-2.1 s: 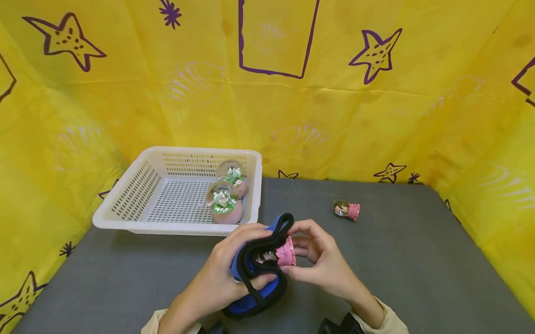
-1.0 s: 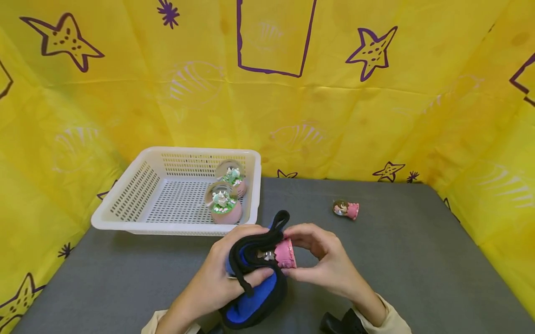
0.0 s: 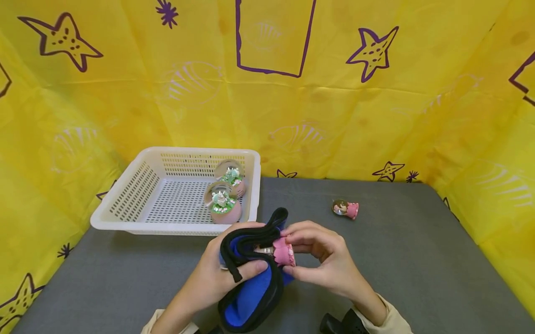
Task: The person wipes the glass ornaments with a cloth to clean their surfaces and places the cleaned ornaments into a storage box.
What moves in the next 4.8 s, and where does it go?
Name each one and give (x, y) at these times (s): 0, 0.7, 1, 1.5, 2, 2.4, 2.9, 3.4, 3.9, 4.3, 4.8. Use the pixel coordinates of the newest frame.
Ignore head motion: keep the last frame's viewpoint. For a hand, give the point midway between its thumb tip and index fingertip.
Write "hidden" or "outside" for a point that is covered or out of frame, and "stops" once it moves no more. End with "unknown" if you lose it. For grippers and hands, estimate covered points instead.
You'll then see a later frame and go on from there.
blue cloth with black trim: (252, 272) (260, 261) (253, 269) (258, 258) (251, 269) (254, 263) (258, 264) (253, 268) (256, 262) (249, 272) (253, 263)
left hand: (261, 248) (271, 259) (265, 254) (268, 257) (263, 251) (264, 254) (269, 260) (269, 257) (270, 260) (263, 253) (266, 255)
right hand: (282, 257) (283, 254) (285, 263) (279, 248) (284, 257) (280, 246) (280, 254) (279, 257) (282, 250) (278, 261) (279, 250)

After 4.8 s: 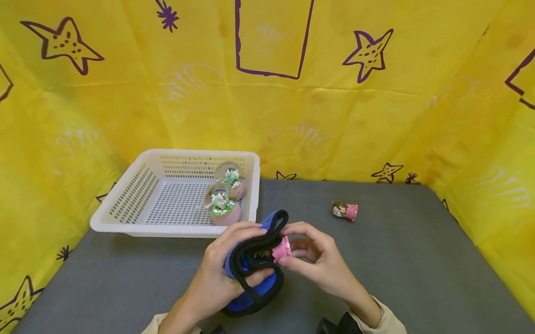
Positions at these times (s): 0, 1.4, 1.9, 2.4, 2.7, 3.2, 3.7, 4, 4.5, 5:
blue cloth with black trim: (252, 263) (249, 266) (250, 267) (248, 273) (250, 264) (249, 274) (251, 267) (250, 267) (252, 274) (248, 264)
right hand: (278, 251) (277, 253) (277, 259) (277, 262) (278, 250) (281, 263) (277, 257) (275, 254) (282, 248) (279, 256)

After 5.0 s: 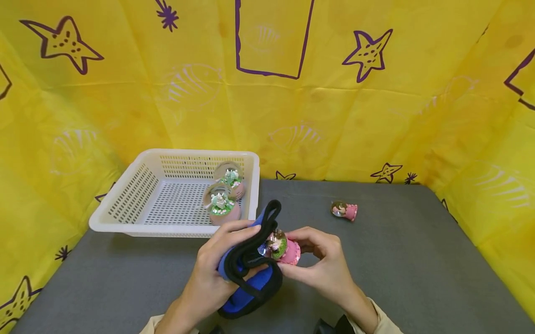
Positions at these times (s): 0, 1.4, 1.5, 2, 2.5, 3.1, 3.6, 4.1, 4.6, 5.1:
blue cloth with black trim: (248, 264) (241, 251) (240, 253) (252, 255) (251, 255) (247, 260) (248, 262) (247, 270) stops
small snow globe with pink base: (280, 248) (292, 229) (290, 232) (287, 239) (288, 245) (283, 249) (282, 252) (288, 254) (289, 250) (289, 240)
left hand: (259, 251) (244, 232) (247, 236) (263, 252) (263, 252) (259, 252) (260, 254) (261, 256) (256, 250) (254, 248)
right hand: (279, 256) (284, 236) (281, 239) (279, 245) (283, 246) (280, 253) (279, 256) (293, 258) (296, 256) (293, 252)

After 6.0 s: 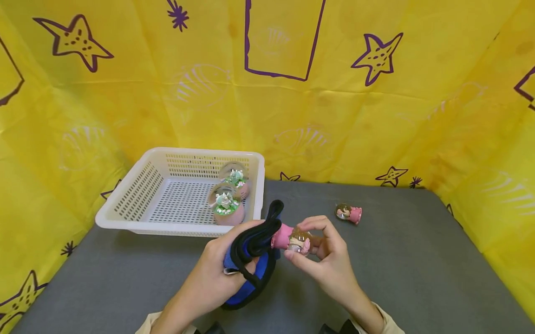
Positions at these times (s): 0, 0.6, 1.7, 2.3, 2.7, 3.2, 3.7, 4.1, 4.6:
blue cloth with black trim: (251, 256) (249, 254) (238, 258) (185, 234) (163, 232) (150, 233) (136, 226) (103, 215) (88, 212)
small snow globe with pink base: (293, 239) (298, 235) (294, 228) (258, 218) (221, 210) hidden hidden hidden (183, 213)
left hand: (260, 246) (254, 242) (242, 241) (182, 216) (157, 213) (144, 215) (125, 211) (82, 201) (68, 196)
right hand: (291, 246) (298, 240) (295, 232) (256, 218) (217, 211) (182, 205) (176, 204) (175, 215) (174, 213)

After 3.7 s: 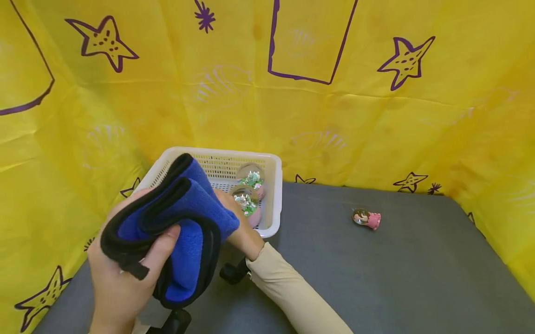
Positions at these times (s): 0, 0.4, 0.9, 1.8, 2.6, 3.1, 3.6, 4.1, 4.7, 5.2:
blue cloth with black trim: (170, 230) (138, 218) (124, 215) (139, 219) (166, 223) (169, 222) (170, 223) (210, 236) (236, 244) (235, 244)
small snow globe with pink base: (366, 219) (366, 219) (366, 219) (366, 219) (366, 219) (366, 219) (366, 219) (364, 217) (362, 215) (345, 206)
left hand: (160, 215) (120, 204) (106, 199) (123, 200) (153, 205) (156, 205) (157, 205) (206, 218) (237, 229) (237, 229)
right hand: (198, 205) (196, 215) (195, 213) (191, 211) (234, 202) (279, 206) (319, 203) (341, 211) (354, 216) (339, 199)

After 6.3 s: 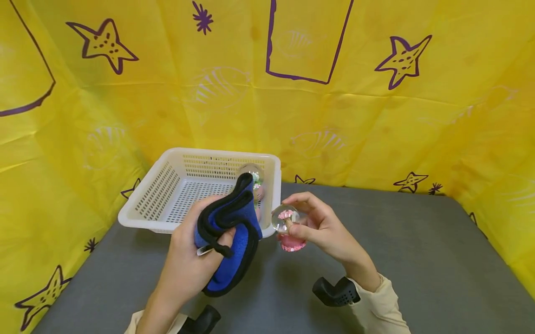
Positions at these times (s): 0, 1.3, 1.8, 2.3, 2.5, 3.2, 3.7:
blue cloth with black trim: (229, 234) (243, 248) (238, 251) (246, 244) (244, 248) (241, 243) (239, 250)
small snow globe with pink base: (289, 227) (267, 229) (270, 236) (266, 228) (266, 231) (266, 226) (264, 230)
left hand: (227, 217) (253, 231) (244, 228) (253, 227) stops
right hand: (282, 219) (260, 231) (264, 236) (260, 230) (260, 234) (260, 225) (262, 234)

